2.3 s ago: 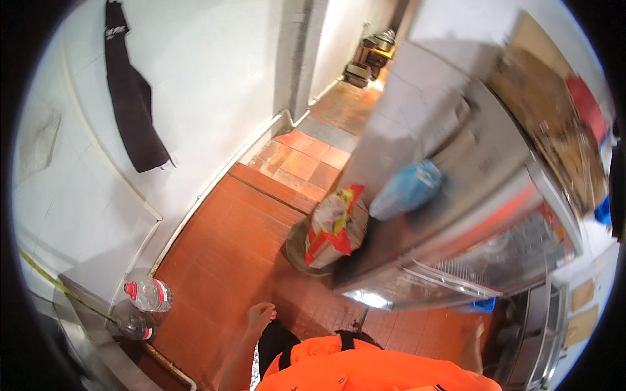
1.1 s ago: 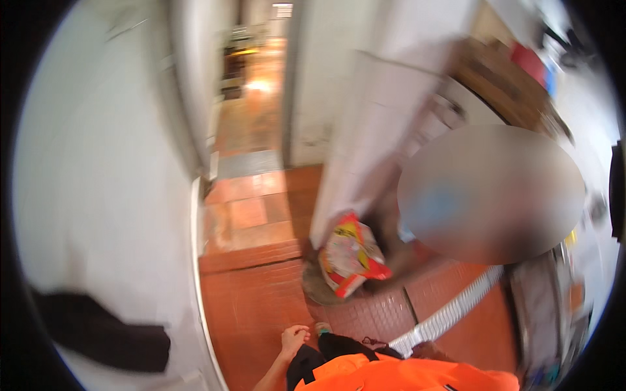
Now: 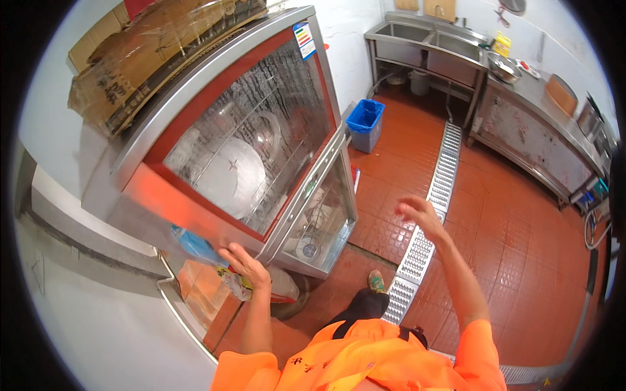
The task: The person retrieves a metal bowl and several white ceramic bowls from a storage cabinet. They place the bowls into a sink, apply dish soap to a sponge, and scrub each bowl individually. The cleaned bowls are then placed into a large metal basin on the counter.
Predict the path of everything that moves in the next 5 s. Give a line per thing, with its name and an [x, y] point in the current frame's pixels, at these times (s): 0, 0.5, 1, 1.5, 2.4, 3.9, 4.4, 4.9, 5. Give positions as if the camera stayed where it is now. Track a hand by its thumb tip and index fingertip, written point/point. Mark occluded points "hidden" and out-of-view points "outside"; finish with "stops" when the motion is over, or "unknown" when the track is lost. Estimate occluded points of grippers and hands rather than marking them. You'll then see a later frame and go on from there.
glass cabinet door with red and steel frame: [245, 137] [245, 137] [249, 132] [339, 209] [240, 369] [229, 360] stops
left hand: [232, 246]/[218, 243] [233, 261]/[221, 262] [214, 259]/[205, 267] [381, 291]/[361, 297] [407, 372]/[389, 385] outside [373, 303]/[364, 308] [347, 248]/[333, 252] [339, 244]/[324, 246]
right hand: [403, 208]/[399, 203] [341, 106]/[340, 96] [333, 119]/[332, 108] [441, 199]/[430, 176] [442, 215]/[439, 217] [445, 210]/[444, 212] [438, 205]/[437, 209] [430, 208]/[429, 211] [428, 208]/[427, 212]

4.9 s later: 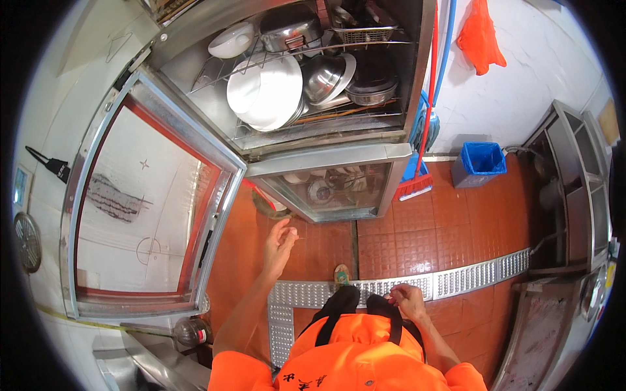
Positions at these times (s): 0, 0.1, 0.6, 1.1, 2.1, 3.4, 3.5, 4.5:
stainless steel bowl: [323, 78] [323, 78] [323, 78] [323, 78] [323, 78] [328, 79] [328, 77] [356, 71]
left hand: [293, 231]/[288, 220] [293, 222]/[287, 210] [305, 200]/[297, 182] [317, 222]/[307, 203] [337, 109]/[312, 97] [343, 93]/[314, 80] [344, 93]/[315, 78] [347, 100]/[330, 76]
right hand: [394, 291]/[392, 291] [392, 289]/[390, 289] [389, 288]/[387, 287] [409, 292]/[406, 292] [353, 84]/[355, 69] [335, 66]/[339, 57] [339, 64]/[342, 53] [380, 52]/[379, 42]

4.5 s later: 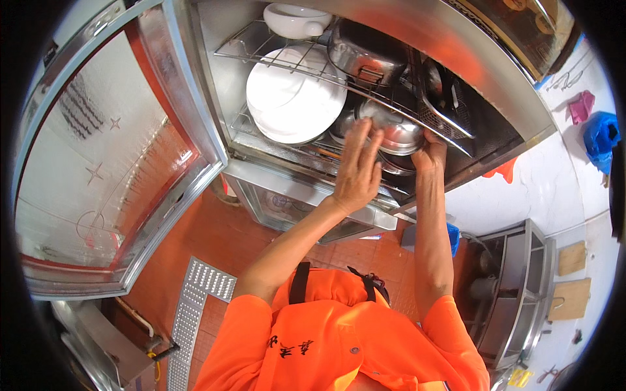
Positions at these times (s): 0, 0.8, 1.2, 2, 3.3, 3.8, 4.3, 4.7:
stainless steel bowl: [391, 125] [377, 181] [366, 242] [372, 248] [370, 252] [377, 240] [388, 207] [375, 209]
left hand: [374, 159]/[376, 129] [331, 151]/[336, 131] [353, 136]/[367, 112] [357, 122]/[366, 98] [364, 124]/[373, 107] [367, 130]/[373, 113] [365, 127]/[368, 114] [370, 121]/[367, 113]
right hand: [426, 123]/[429, 112] [407, 178]/[407, 159] [385, 239]/[388, 219] [387, 247]/[388, 229] [390, 255]/[391, 239] [409, 250]/[408, 233] [420, 223]/[415, 205] [405, 220]/[402, 205]

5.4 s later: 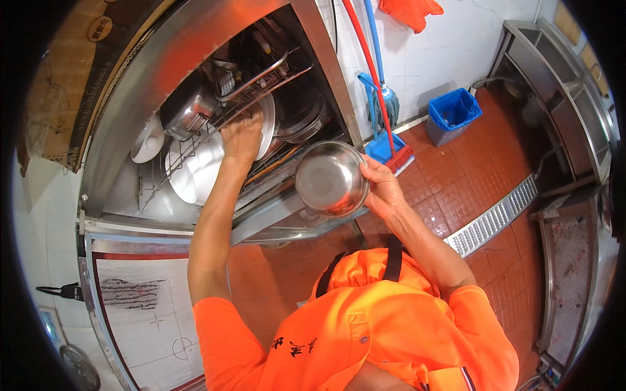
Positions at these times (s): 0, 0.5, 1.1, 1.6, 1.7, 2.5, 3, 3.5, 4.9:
stainless steel bowl: [332, 179] [322, 174] [315, 175] [315, 198] [315, 198] [331, 205] [322, 199] [302, 190] [244, 138]
stainless steel bowl: [246, 119] [250, 118] [260, 158] [301, 200] [306, 199] [328, 205] [319, 200] [299, 190] [243, 138]
left hand: [250, 124]/[253, 118] [258, 128]/[259, 135] [281, 188]/[279, 201] [335, 235]/[340, 231] [340, 238]/[347, 232] [242, 173]/[209, 153] [231, 174]/[200, 158] [223, 181]/[187, 169] [225, 181]/[186, 167]
right hand: [362, 163]/[349, 153] [352, 158]/[341, 148] [338, 164]/[330, 158] [343, 182]/[326, 181] [343, 189]/[328, 183] [355, 198]/[345, 187] [346, 192]/[335, 184] [325, 180]/[312, 172] [266, 132]/[259, 127]

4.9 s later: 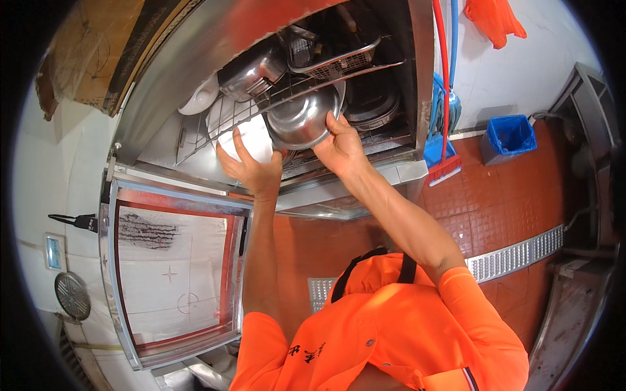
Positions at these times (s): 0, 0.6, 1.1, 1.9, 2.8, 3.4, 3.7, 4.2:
stainless steel bowl: [305, 111] [347, 94] [311, 104] [365, 78] [380, 195] [369, 191] [349, 180] [335, 182]
stainless steel bowl: [304, 111] [345, 92] [310, 102] [364, 76] [380, 196] [369, 191] [349, 180] [335, 182]
stack of large white plates: [240, 132] [241, 136] [241, 136] [242, 139] [243, 135] [243, 136] [242, 140] [237, 145]
left hand: [275, 150]/[237, 129] [274, 150]/[240, 127] [275, 147]/[242, 125] [290, 143]/[261, 123] [291, 147]/[257, 125] [288, 150]/[256, 128] stops
right hand: [331, 112]/[323, 104] [384, 87]/[365, 80] [346, 88]/[338, 84] [402, 69]/[389, 62] [412, 188]/[403, 177] [412, 179]/[396, 168] [392, 165]/[379, 154] [380, 177]/[368, 158]

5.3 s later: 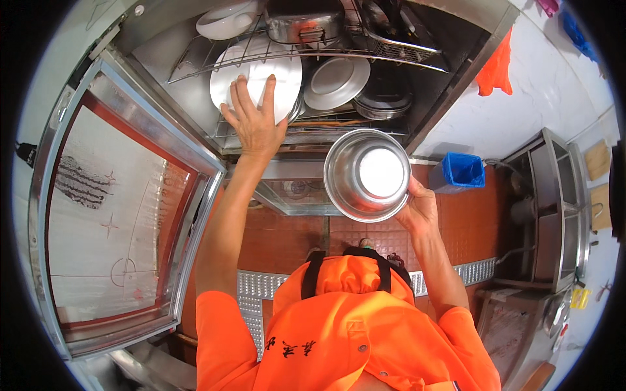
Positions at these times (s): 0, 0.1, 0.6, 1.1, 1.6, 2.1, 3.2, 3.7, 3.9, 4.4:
stainless steel bowl: [367, 175] [367, 178] [362, 194] [367, 202] [373, 202] [374, 200] [369, 190] [391, 198] [391, 198] [391, 191]
stainless steel bowl: [367, 175] [367, 178] [362, 194] [367, 202] [373, 202] [374, 200] [369, 190] [391, 198] [391, 198] [391, 191]
small white ceramic dish: [336, 82] [336, 82] [336, 82] [336, 82] [336, 82] [336, 82] [336, 82] [336, 77] [327, 73] [329, 85]
left hand: [285, 117]/[274, 78] [285, 117]/[274, 79] [284, 117]/[274, 78] [284, 117]/[272, 77] [285, 117]/[272, 77] [288, 120]/[269, 79] [330, 134]/[323, 104] [327, 99]/[324, 80] [316, 96]/[313, 82] [314, 115]/[310, 98]
right hand: [408, 175]/[397, 164] [408, 177]/[397, 166] [400, 192]/[389, 182] [402, 201]/[391, 190] [408, 202]/[396, 193] [410, 200]/[397, 190] [408, 191]/[397, 180] [427, 203]/[415, 194] [427, 202]/[415, 192] [427, 195]/[417, 187]

